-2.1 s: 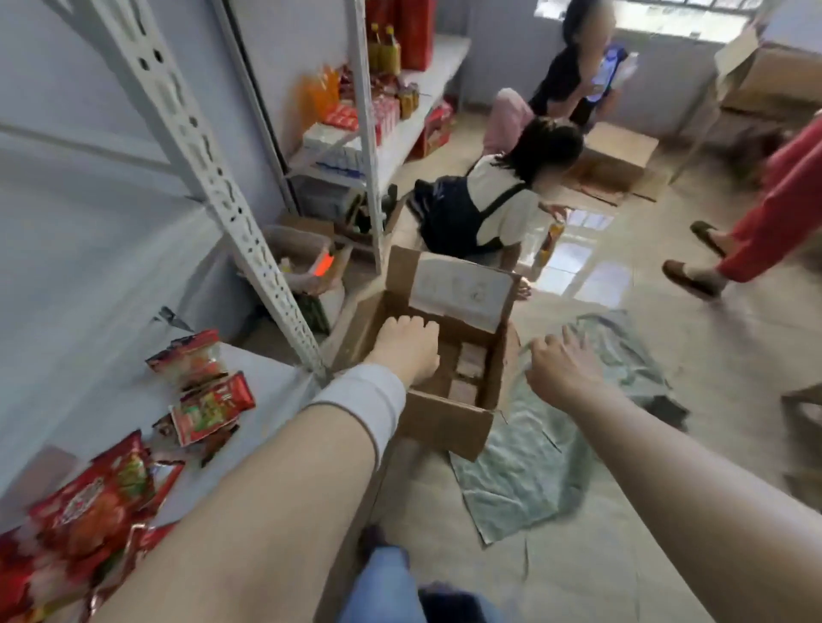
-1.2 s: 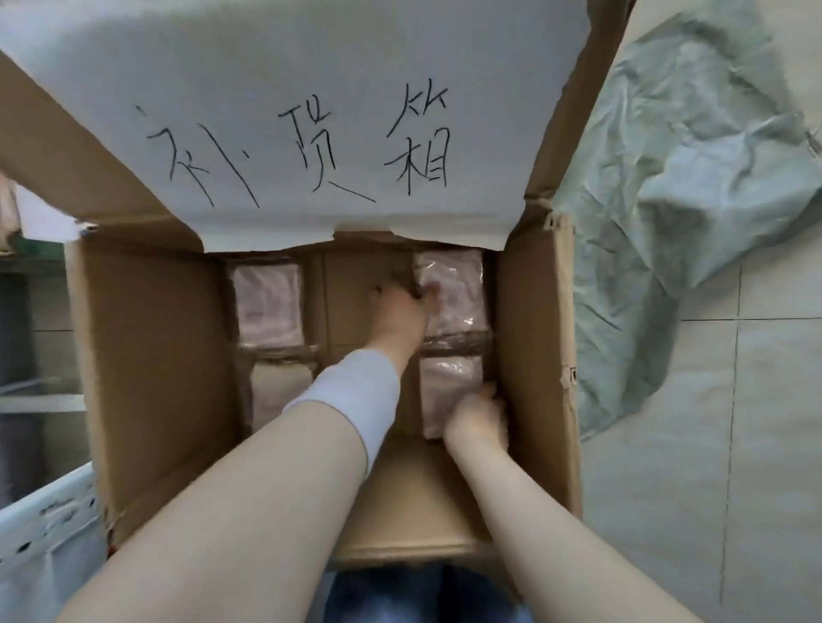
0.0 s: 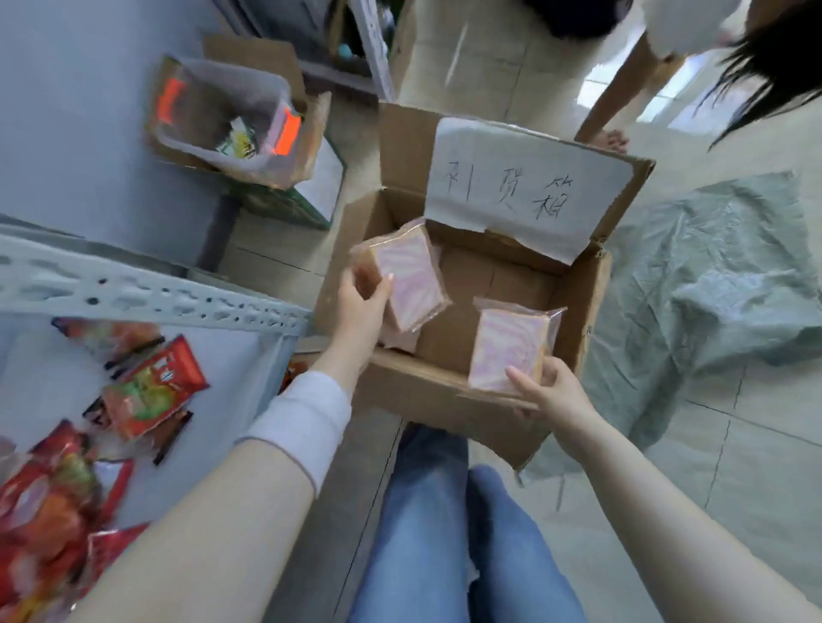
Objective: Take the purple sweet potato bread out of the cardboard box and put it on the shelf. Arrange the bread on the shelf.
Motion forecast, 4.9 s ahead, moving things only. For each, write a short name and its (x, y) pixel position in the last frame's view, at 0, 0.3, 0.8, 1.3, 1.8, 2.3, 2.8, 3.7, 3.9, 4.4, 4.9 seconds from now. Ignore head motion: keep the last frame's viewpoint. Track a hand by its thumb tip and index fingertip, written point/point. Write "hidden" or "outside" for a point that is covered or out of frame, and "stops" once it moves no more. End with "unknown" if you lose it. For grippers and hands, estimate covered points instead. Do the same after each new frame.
wrapped purple swirl bread: (510, 349) (213, 459) hidden hidden hidden hidden hidden hidden hidden hidden hidden
wrapped purple swirl bread: hidden hidden hidden hidden hidden hidden hidden (424, 265) (428, 267) (427, 258) (63, 409)
wrapped purple and white bread: (399, 338) hidden hidden hidden hidden hidden hidden (413, 327) (413, 338) (470, 343) (376, 345)
right hand: (505, 367)/(520, 362) (244, 508)/(281, 420) unknown

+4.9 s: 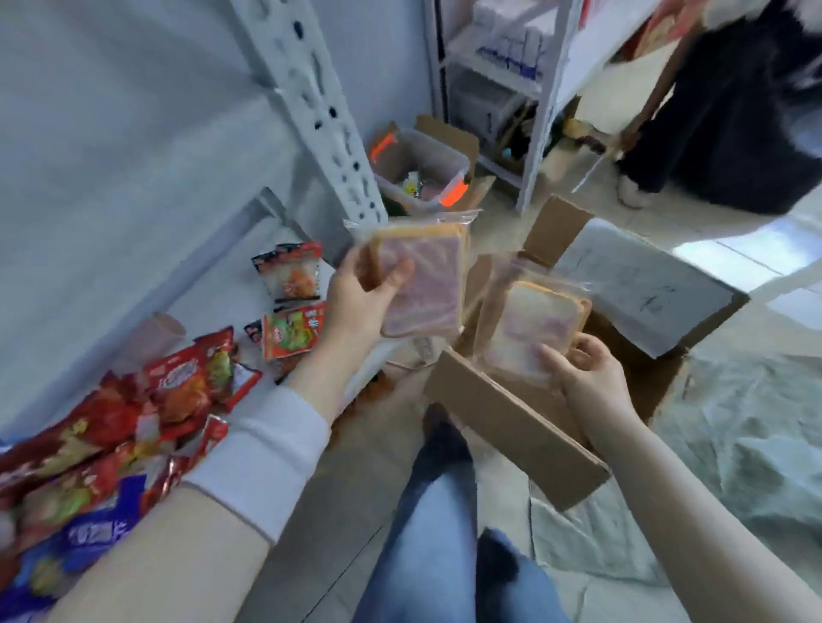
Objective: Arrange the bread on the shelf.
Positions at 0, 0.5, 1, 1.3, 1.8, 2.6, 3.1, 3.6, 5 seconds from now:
wrapped purple swirl bread: (419, 279) outside outside outside outside outside outside outside outside
wrapped purple and white bread: (532, 330) outside outside outside outside outside outside outside outside
right hand: (537, 342)/(548, 336) outside outside outside outside outside outside outside outside

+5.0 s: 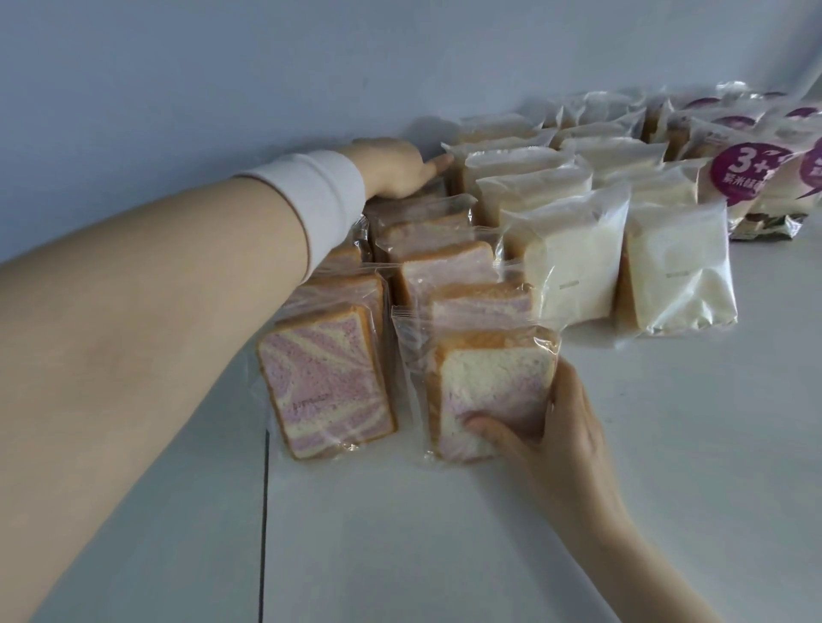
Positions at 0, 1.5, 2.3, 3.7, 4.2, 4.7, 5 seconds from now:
wrapped purple swirl bread: (327, 383) (327, 383) (327, 383) (347, 337) (341, 339) (350, 342) (350, 333)
wrapped purple and white bread: (493, 393) (473, 350) (469, 349) (484, 369) (484, 369) (484, 369) (483, 336)
left hand: (448, 158)/(398, 192) (448, 156)/(427, 154) (250, 186)/(238, 164) (209, 244)/(267, 226) (226, 204)/(293, 199) (284, 288)/(285, 282) (292, 276)/(284, 257)
right hand: (463, 426)/(517, 347) (443, 376)/(505, 293) (445, 377)/(544, 299) (376, 398)/(371, 355) (371, 401)/(367, 353) (473, 375)/(552, 310) (486, 347)/(518, 305)

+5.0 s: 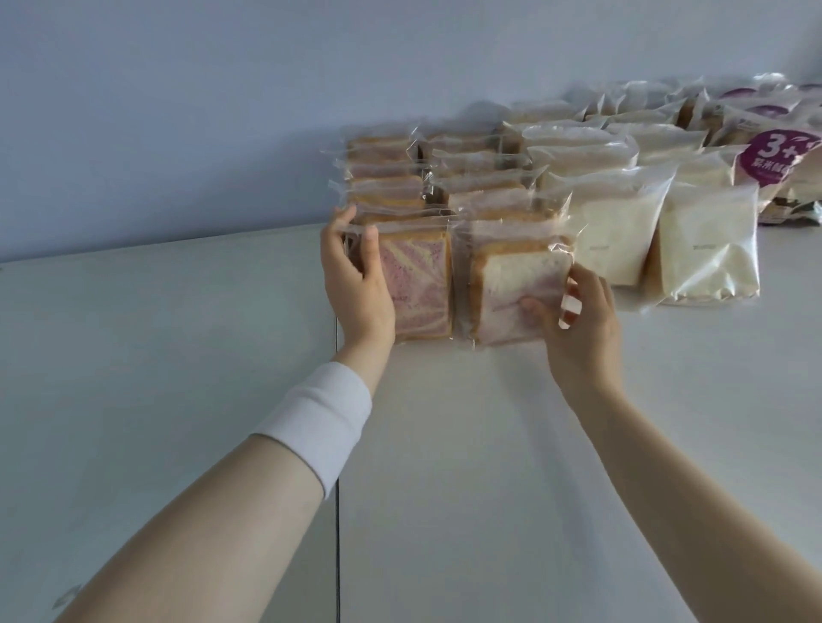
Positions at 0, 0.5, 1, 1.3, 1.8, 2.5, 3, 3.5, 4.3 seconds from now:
wrapped purple swirl bread: (407, 283) (404, 295) (402, 283) (403, 284) (400, 292) (400, 292) (400, 291) (417, 256) hidden
wrapped purple and white bread: (520, 292) (518, 295) (522, 285) (518, 282) (520, 283) (514, 287) (512, 286) (516, 309) (516, 309)
left hand: (365, 229)/(357, 215) (407, 264)/(351, 235) (397, 259)/(349, 219) (397, 260)/(350, 226) (389, 271)/(347, 239) (410, 278)/(331, 237) (420, 289)/(323, 251) (659, 210)/(651, 112) (594, 231)/(616, 133)
right hand: (523, 299)/(553, 265) (504, 307)/(553, 262) (509, 297)/(557, 269) (503, 299)/(546, 265) (503, 293)/(549, 269) (489, 326)/(564, 257) (491, 323)/(551, 258) (649, 270)/(686, 216) (612, 254)/(636, 204)

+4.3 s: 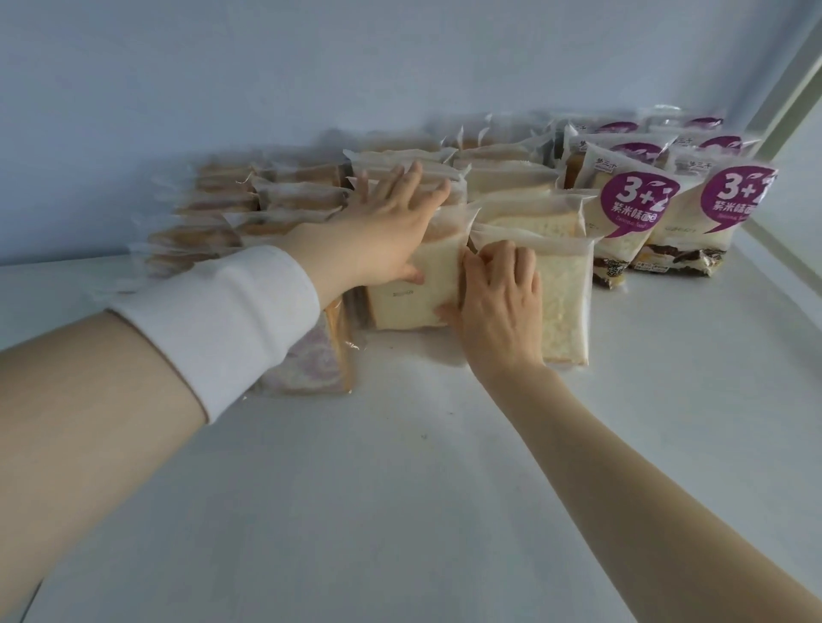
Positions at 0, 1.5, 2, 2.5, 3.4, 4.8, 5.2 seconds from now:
wrapped white bread: (537, 295) (525, 256) (535, 279) stops
3+2 purple label bread pack: (627, 216) (627, 216) (627, 216) (609, 217) (595, 213) (613, 219) (594, 225)
3+2 purple label bread pack: (709, 217) (709, 217) (709, 217) (709, 217) (709, 217) (704, 215) (689, 215)
left hand: (421, 276)/(441, 172) (530, 258)/(538, 168) (616, 196)/(616, 117) (639, 187)/(626, 157) (623, 182)/(608, 143) (667, 210)/(674, 134) (642, 217)/(655, 143)
right hand: (439, 303)/(468, 248) (520, 296)/(565, 240) (605, 273)/(636, 245) (611, 259)/(631, 241) (611, 240)/(628, 231) (696, 242)/(725, 203) (685, 243)/(704, 201)

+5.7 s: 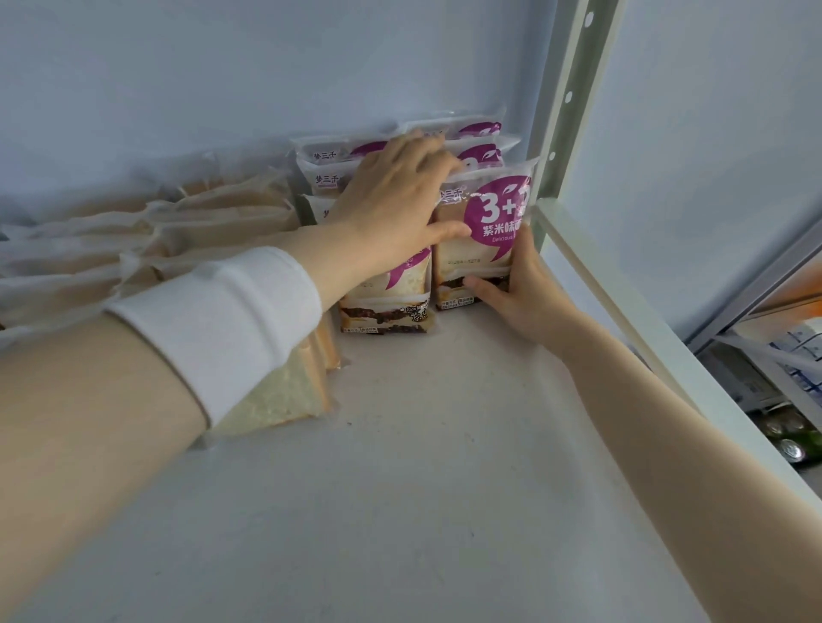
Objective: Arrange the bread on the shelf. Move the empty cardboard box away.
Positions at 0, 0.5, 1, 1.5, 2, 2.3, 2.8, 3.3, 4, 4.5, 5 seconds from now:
left hand: (470, 231)/(455, 152) (469, 230)/(447, 132) (453, 472)/(457, 382) unknown
right hand: (465, 277)/(492, 212) (462, 278)/(529, 199) (564, 504)/(603, 425) outside outside outside outside outside outside outside unknown

